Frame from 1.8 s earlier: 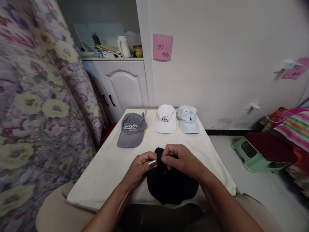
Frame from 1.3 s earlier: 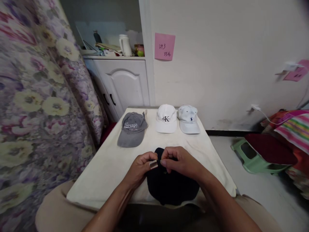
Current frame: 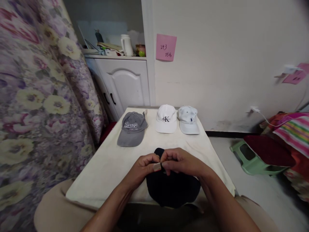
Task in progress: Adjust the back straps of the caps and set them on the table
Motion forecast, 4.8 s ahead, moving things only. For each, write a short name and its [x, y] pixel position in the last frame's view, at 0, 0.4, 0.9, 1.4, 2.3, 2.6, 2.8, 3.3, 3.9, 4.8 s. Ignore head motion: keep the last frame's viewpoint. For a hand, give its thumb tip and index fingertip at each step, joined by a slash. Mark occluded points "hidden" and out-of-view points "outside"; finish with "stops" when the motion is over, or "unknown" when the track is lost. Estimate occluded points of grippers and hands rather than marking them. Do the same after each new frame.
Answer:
left hand: [160, 165]/[159, 168] [162, 166]/[160, 168] [159, 167]/[157, 170] [159, 170]/[155, 170] [158, 170]/[154, 171] [161, 171]/[155, 173] [160, 166]/[154, 174] [158, 172]/[157, 175] [158, 171]/[153, 175] [158, 168]/[154, 172]
right hand: [163, 167]/[163, 168] [163, 167]/[167, 170] [164, 170]/[168, 173] [165, 172]/[168, 175] [164, 172]/[167, 174] [164, 172]/[166, 174] [163, 172]/[167, 175] [163, 173]/[166, 176] [165, 172]/[165, 173] [162, 168]/[166, 169]

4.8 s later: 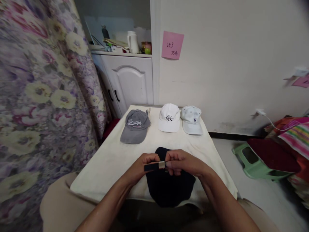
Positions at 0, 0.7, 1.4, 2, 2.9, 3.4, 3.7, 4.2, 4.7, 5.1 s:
dark navy baseball cap: [170, 181] [171, 181] [172, 181] [172, 181] [179, 182] [178, 182] [178, 182] [177, 181] stops
left hand: [162, 166]/[157, 169] [164, 161]/[159, 169] [165, 170]/[164, 169] [165, 161]/[163, 166] [173, 161]/[167, 161] [167, 165]/[165, 163] [170, 163]/[167, 165] [169, 163]/[164, 166] stops
right hand: [165, 166]/[169, 167] [162, 165]/[167, 167] [163, 162]/[167, 165] [167, 172]/[168, 167] [171, 169]/[170, 162] [172, 167]/[170, 160] [171, 168]/[170, 160] [169, 167]/[170, 161] [171, 160]/[173, 158] [175, 160]/[176, 158]

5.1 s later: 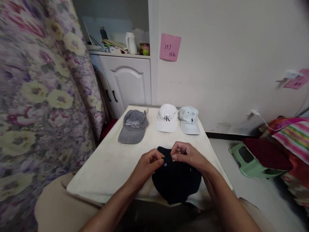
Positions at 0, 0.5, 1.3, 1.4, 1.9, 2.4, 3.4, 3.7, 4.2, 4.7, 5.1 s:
dark navy baseball cap: [176, 177] [176, 179] [183, 179] stops
left hand: [166, 160]/[160, 164] [170, 160]/[167, 159] [177, 173]/[179, 163] [178, 173]/[179, 164] [178, 174]/[179, 164] [177, 171]/[179, 166] [177, 172]/[179, 166] stops
right hand: [172, 159]/[174, 156] [175, 162]/[175, 157] [184, 167]/[185, 162] [184, 167]/[185, 163] [183, 166]/[184, 166] [183, 162]/[184, 165] [185, 165]/[189, 168] [186, 167]/[189, 169] [182, 169]/[184, 168] [181, 167]/[182, 169] [180, 167]/[182, 166]

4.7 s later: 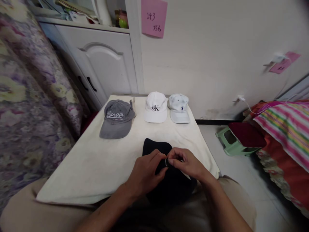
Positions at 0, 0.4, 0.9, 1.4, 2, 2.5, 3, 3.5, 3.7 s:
dark navy baseball cap: [169, 175] [170, 175] [168, 174] [170, 176] [166, 177] [165, 179] [163, 177] [164, 179] [161, 183]
left hand: [163, 167]/[166, 160] [164, 168]/[168, 161] [162, 170]/[165, 159] [165, 176]/[167, 166] [163, 165]/[157, 171] [170, 167]/[160, 177] [161, 170]/[146, 175] [164, 178]/[152, 182] [159, 174]/[151, 180]
right hand: [169, 162]/[170, 163] [168, 162]/[170, 161] [171, 166]/[171, 163] [170, 169]/[170, 168] [172, 171]/[171, 168] [170, 170]/[168, 170] [174, 173]/[173, 173] [182, 167]/[175, 162] [185, 173]/[175, 162]

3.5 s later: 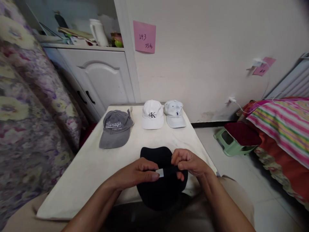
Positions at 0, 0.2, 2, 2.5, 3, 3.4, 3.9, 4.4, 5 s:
dark navy baseball cap: [162, 180] [160, 183] [136, 176] [137, 166] [136, 174] [138, 173] [139, 171] [137, 172] [167, 156]
left hand: [161, 178]/[151, 184] [156, 174]/[150, 182] [116, 156]/[122, 156] [122, 145]/[130, 144] [122, 146]/[132, 143] [124, 147]/[134, 145] [123, 147]/[137, 146] [123, 147]/[137, 146] [128, 144]/[139, 146]

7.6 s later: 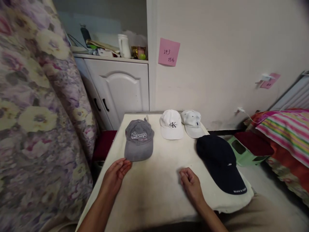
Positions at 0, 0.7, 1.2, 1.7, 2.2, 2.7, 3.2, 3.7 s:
gray cap with 'Always' lettering: [139, 139] [139, 139] [138, 135] [136, 134] [173, 170] [174, 188] [171, 180] [180, 182]
left hand: [125, 162]/[125, 159] [124, 161]/[122, 158] [126, 147]/[128, 140] [127, 146]/[125, 136] [158, 187]/[165, 177] [153, 178]/[163, 176] [146, 165]/[150, 160] [152, 182]/[156, 176]
right hand: [180, 172]/[181, 177] [177, 170]/[177, 174] [177, 170]/[177, 174] [176, 170]/[176, 174] [198, 165]/[192, 167] [196, 176]/[190, 170] [199, 167]/[195, 163] [201, 180]/[203, 176]

